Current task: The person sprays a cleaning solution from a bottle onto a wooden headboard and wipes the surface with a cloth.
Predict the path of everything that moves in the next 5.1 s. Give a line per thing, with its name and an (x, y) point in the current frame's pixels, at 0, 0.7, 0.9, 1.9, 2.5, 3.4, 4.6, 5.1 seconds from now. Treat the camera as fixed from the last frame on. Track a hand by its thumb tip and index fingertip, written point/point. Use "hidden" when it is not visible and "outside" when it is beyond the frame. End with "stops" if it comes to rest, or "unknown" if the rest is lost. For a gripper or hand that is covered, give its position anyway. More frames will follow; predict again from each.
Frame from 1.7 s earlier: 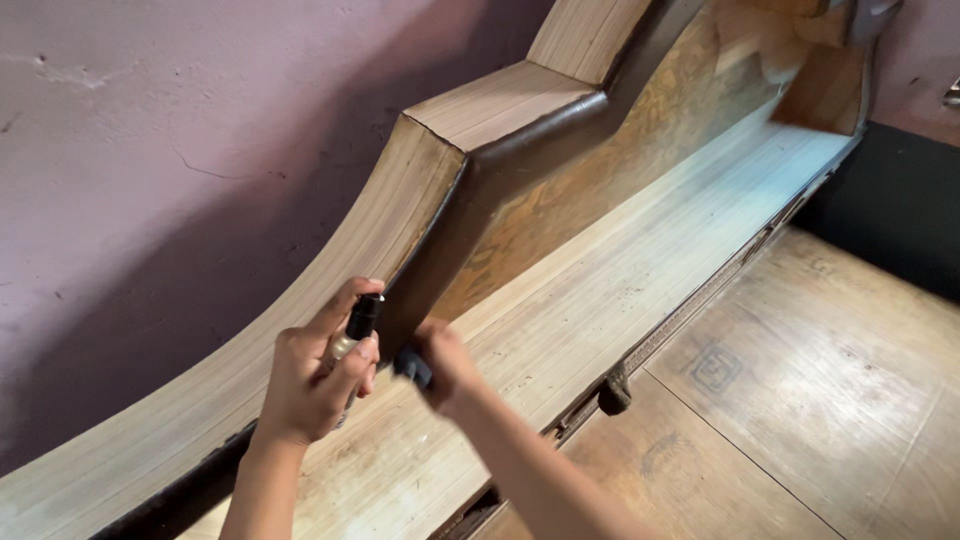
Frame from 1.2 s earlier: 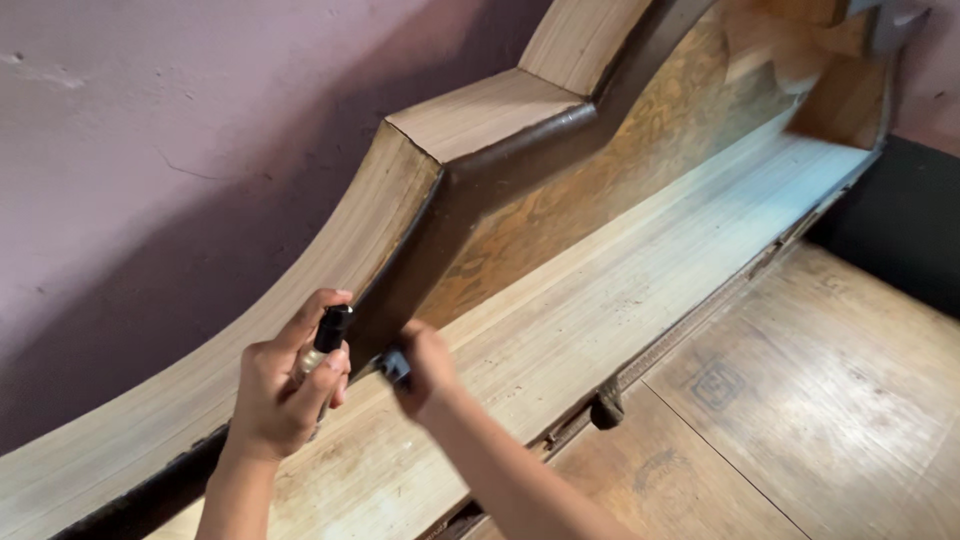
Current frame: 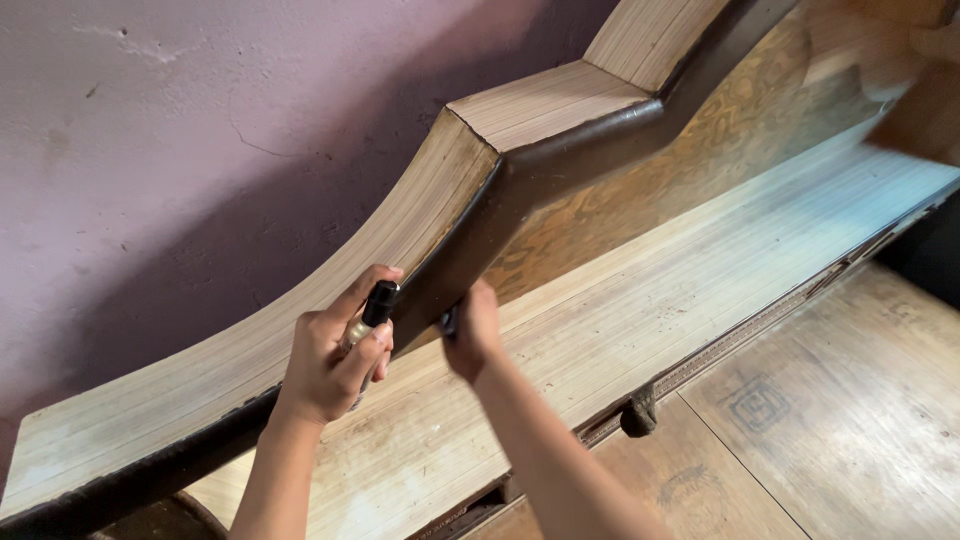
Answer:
small spray bottle with black cap: (360, 336) (360, 336) (363, 339) (388, 326) (409, 330) (493, 330) stops
blue-gray cloth: (450, 321) (419, 361) (455, 319) (453, 313) (446, 339) (488, 322) (514, 326) (515, 323)
left hand: (385, 326)/(399, 274) (383, 326)/(395, 273) (383, 329)/(394, 274) (405, 329)/(415, 270) (425, 318)/(431, 259) (502, 306)/(499, 258) (515, 321)/(512, 282) (516, 319)/(514, 276)
right hand: (453, 279)/(439, 280) (421, 319)/(402, 317) (452, 275)/(437, 277) (457, 264)/(444, 263) (450, 288)/(432, 279) (488, 290)/(470, 291) (527, 301)/(508, 302) (529, 298)/(510, 297)

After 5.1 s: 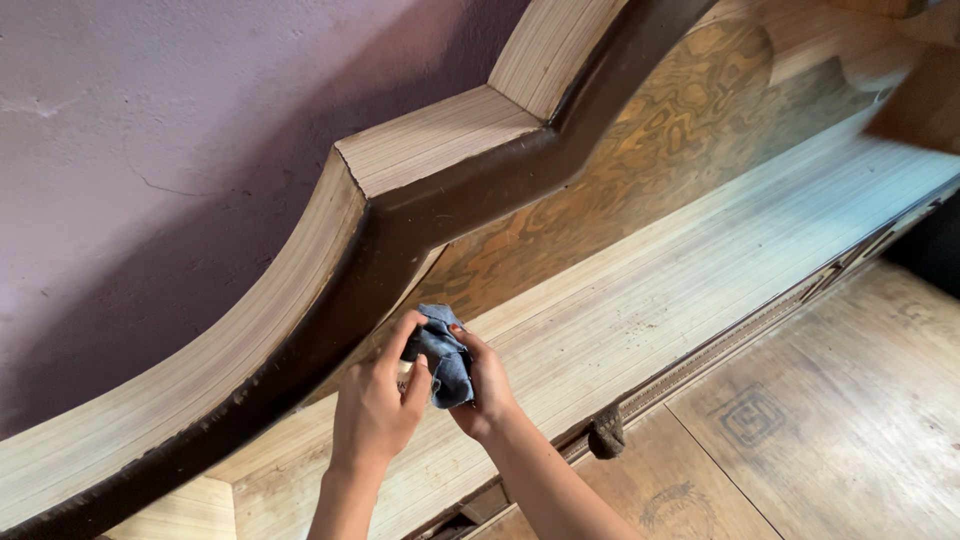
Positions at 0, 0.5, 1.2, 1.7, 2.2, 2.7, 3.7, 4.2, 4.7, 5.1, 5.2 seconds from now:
small spray bottle with black cap: (402, 374) (356, 332) (350, 336) (344, 342) (343, 337) (334, 336) (318, 331) (324, 331) (328, 332) (327, 336) (331, 340)
blue-gray cloth: (442, 355) (404, 311) (392, 359) (368, 398) (381, 377) (379, 379) (404, 318) (422, 284) (417, 302) (425, 299) (447, 276)
left hand: (421, 358)/(419, 313) (378, 316)/(376, 265) (372, 324)/(380, 269) (371, 330)/(375, 271) (365, 327)/(375, 272) (360, 326)/(371, 269) (343, 330)/(359, 273) (344, 332)/(365, 276) (349, 333)/(368, 278) stops
right hand: (457, 328)/(438, 328) (416, 271)/(402, 262) (396, 291)/(379, 289) (370, 326)/(354, 328) (382, 310)/(370, 304) (394, 303)/(380, 302) (424, 272)/(407, 278) (447, 244)/(424, 248) (416, 270)/(400, 256) (431, 261)/(409, 259) (448, 239)/(431, 235)

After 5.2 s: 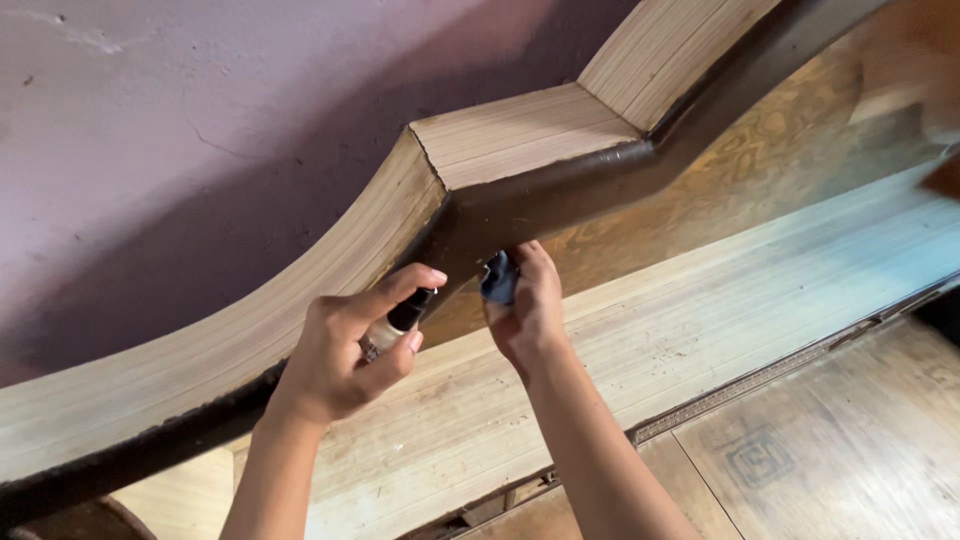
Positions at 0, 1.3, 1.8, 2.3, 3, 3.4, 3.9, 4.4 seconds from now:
blue-gray cloth: (499, 279) (481, 292) (486, 292) (483, 288) (455, 317) (443, 335) (462, 322) (488, 295)
right hand: (506, 240)/(489, 234) (484, 263)/(469, 248) (492, 259)/(466, 259) (497, 257)/(475, 255) (465, 293)/(447, 295) (455, 301)/(438, 299) (463, 301)/(445, 299) (492, 270)/(473, 267)

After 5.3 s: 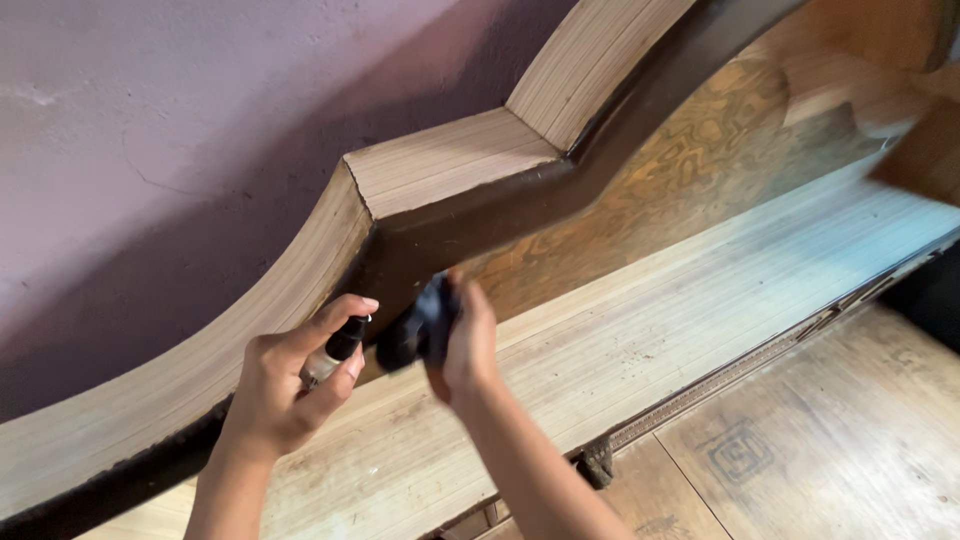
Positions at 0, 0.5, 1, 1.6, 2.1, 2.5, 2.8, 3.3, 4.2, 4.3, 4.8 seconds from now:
small spray bottle with black cap: (326, 363) (324, 362) (327, 357) (353, 344) (427, 332) (443, 332) (465, 318) (462, 318) (415, 282) stops
blue-gray cloth: (422, 322) (411, 322) (412, 320) (444, 312) (478, 326) (489, 337) (487, 338) (483, 338) (479, 276) (465, 284) (440, 305)
left hand: (350, 359)/(367, 306) (351, 356)/(363, 303) (356, 354)/(367, 300) (383, 335)/(387, 273) (450, 323)/(457, 266) (463, 324)/(471, 279) (473, 314)/(484, 277) (478, 315)/(481, 286) (446, 270)/(462, 230) (443, 267)/(461, 230) (442, 260)/(461, 233)
right hand: (449, 282)/(416, 280) (423, 278)/(397, 272) (434, 276)/(398, 265) (471, 278)/(447, 264) (505, 300)/(474, 284) (514, 316)/(477, 305) (510, 315)/(480, 307) (505, 316)/(477, 309) (491, 237)/(472, 224) (481, 244)/(458, 234) (458, 251)/(441, 256)

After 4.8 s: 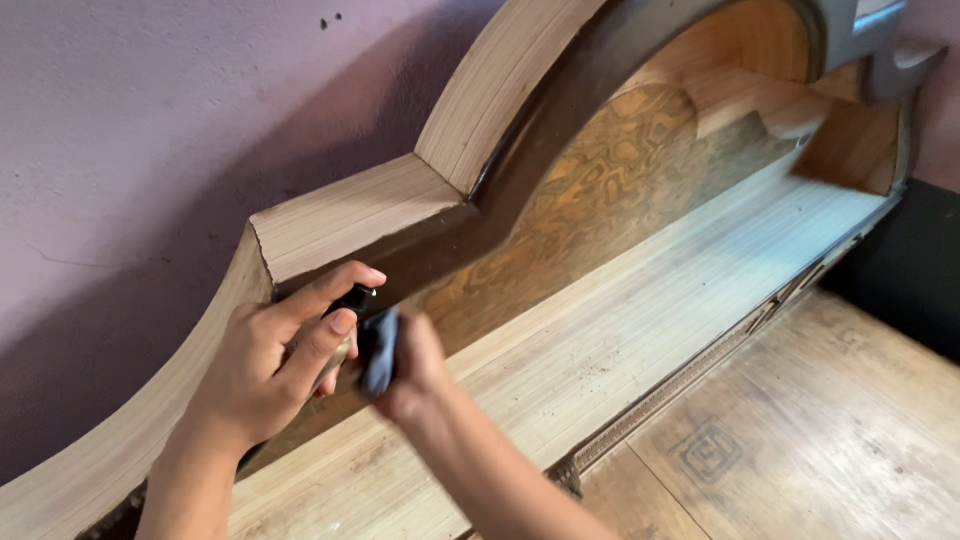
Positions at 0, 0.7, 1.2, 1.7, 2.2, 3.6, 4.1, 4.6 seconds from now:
blue-gray cloth: (378, 353) (417, 321) (389, 354) (439, 320) (457, 302) (477, 285) (493, 279) (491, 285)
left hand: (350, 318)/(377, 283) (343, 320)/(370, 284) (349, 318)/(376, 281) (355, 322)/(390, 281) (361, 314)/(390, 277) stops
right hand: (391, 295)/(373, 303) (423, 296)/(407, 290) (405, 314)/(393, 318) (434, 290)/(424, 293) (441, 283)/(426, 274) (471, 263)/(459, 252) (485, 263)/(467, 247) (488, 257)/(468, 246)

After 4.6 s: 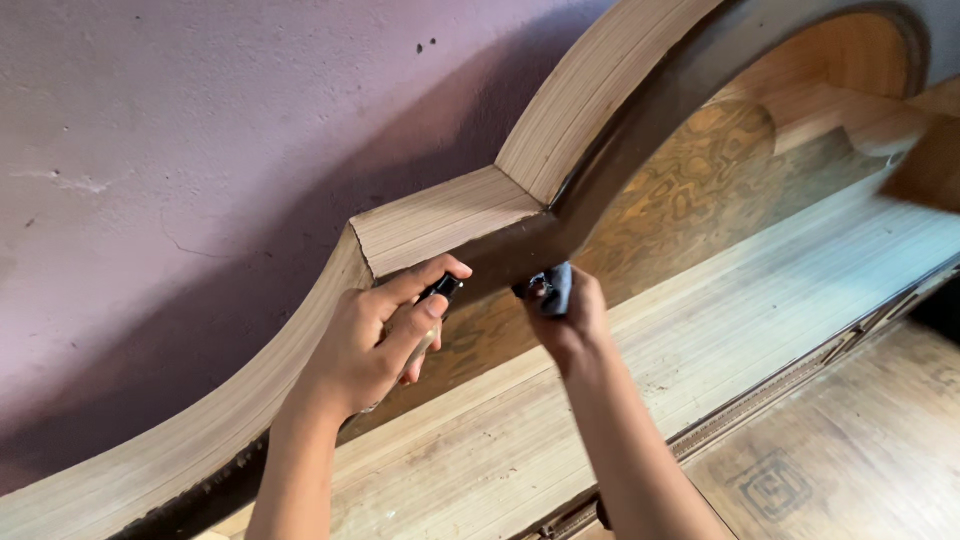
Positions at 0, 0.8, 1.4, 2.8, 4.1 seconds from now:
small spray bottle with black cap: (417, 327) (413, 326) (406, 324) (423, 331) (496, 261)
blue-gray cloth: (549, 289) (491, 318) (543, 286) (472, 319) (525, 296)
left hand: (444, 300)/(464, 272) (442, 300)/(464, 273) (441, 307)/(459, 276) (442, 304)/(449, 270) (524, 222)/(520, 198)
right hand: (549, 262)/(530, 251) (501, 287)/(483, 279) (540, 265)/(531, 256) (484, 274)/(475, 274) (518, 265)/(504, 263)

